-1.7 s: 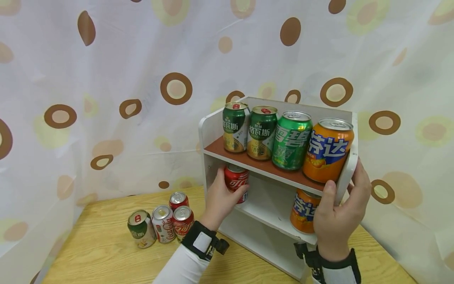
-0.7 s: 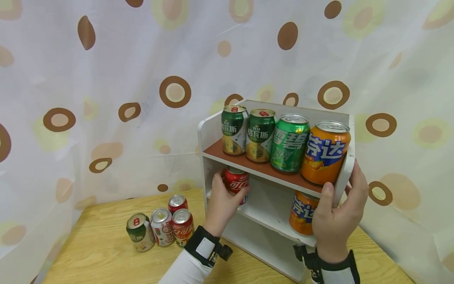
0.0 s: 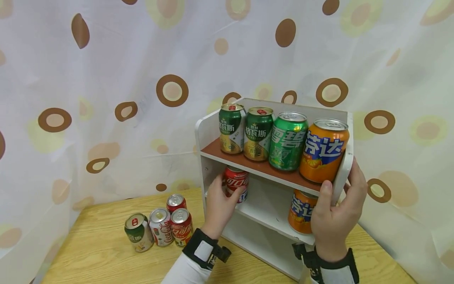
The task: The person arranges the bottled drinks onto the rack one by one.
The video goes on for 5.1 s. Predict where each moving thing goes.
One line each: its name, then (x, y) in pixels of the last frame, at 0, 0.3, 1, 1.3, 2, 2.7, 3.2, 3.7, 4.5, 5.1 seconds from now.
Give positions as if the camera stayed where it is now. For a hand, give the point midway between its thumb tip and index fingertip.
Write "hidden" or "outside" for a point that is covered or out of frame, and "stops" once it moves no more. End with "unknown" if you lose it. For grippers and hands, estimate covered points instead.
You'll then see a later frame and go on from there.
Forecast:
red cola can with blue and purple band: (237, 184) (238, 184) (242, 186) (242, 186) (242, 186) (251, 189) (265, 194) (275, 197) stops
left hand: (241, 178) (240, 177) (240, 176) (241, 176) (241, 182) (249, 185) (262, 190) (271, 193) (260, 193) (224, 194)

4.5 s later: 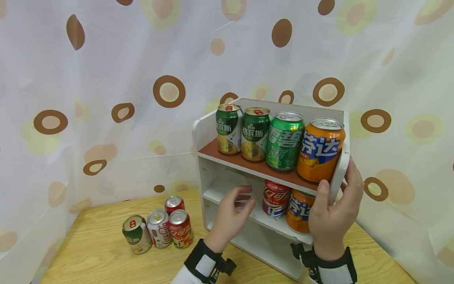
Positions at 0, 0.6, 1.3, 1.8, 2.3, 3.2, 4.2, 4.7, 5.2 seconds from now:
red cola can with yellow band: (180, 229) (180, 229) (180, 229) (182, 226) (183, 226) (184, 227) (185, 227) (188, 227) (189, 227)
left hand: (258, 193) (222, 194) (194, 206) (195, 210) (192, 210) (192, 216) (195, 219) (198, 221) (200, 222)

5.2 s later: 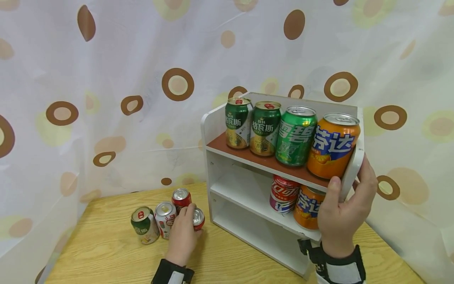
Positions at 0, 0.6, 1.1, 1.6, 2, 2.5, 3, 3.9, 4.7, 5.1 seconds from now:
red cola can with yellow band: (197, 221) (195, 218) (198, 211) (205, 198) (213, 187) (223, 182) (223, 180) (227, 178) (234, 178) (236, 177)
left hand: (206, 216) (206, 213) (207, 202) (215, 188) (223, 180) (232, 175) (231, 170) (233, 168) (241, 167) (242, 166)

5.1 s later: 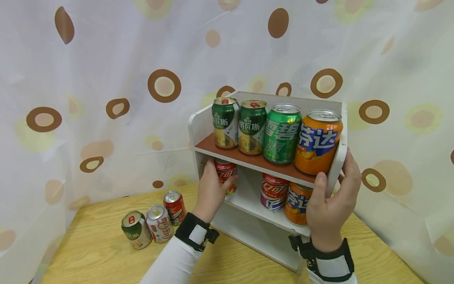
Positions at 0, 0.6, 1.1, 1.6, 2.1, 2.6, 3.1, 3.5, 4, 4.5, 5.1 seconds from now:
red cola can with yellow band: (227, 177) (226, 176) (226, 177) (226, 176) (227, 176) (232, 178) (242, 181) (247, 182) stops
left hand: (232, 166) (232, 165) (231, 167) (230, 169) (228, 174) (234, 176) (243, 177) (248, 179) (251, 179) (239, 186) (197, 195)

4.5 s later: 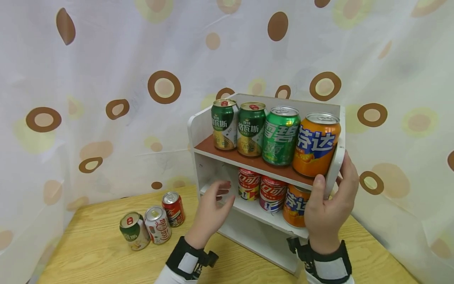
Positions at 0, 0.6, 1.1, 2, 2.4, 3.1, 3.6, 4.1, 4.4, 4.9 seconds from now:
left hand: (238, 187) (195, 196) (173, 202) (173, 208) (172, 209) (174, 212) (178, 214) (177, 213) (179, 215) (179, 216)

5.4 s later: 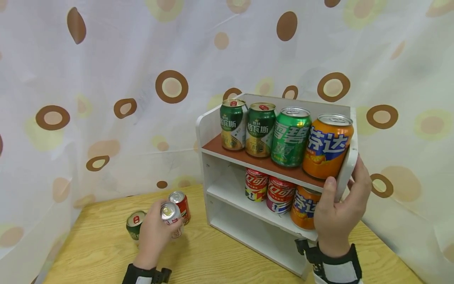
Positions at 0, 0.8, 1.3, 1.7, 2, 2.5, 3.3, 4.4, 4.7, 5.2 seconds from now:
white Coca-Cola can: (172, 218) (197, 198) (212, 190) (219, 186) (221, 184) (225, 182) (231, 180) stops
left hand: (183, 208) (209, 188) (224, 182) (230, 177) (231, 175) (235, 170) (241, 164) (236, 166) stops

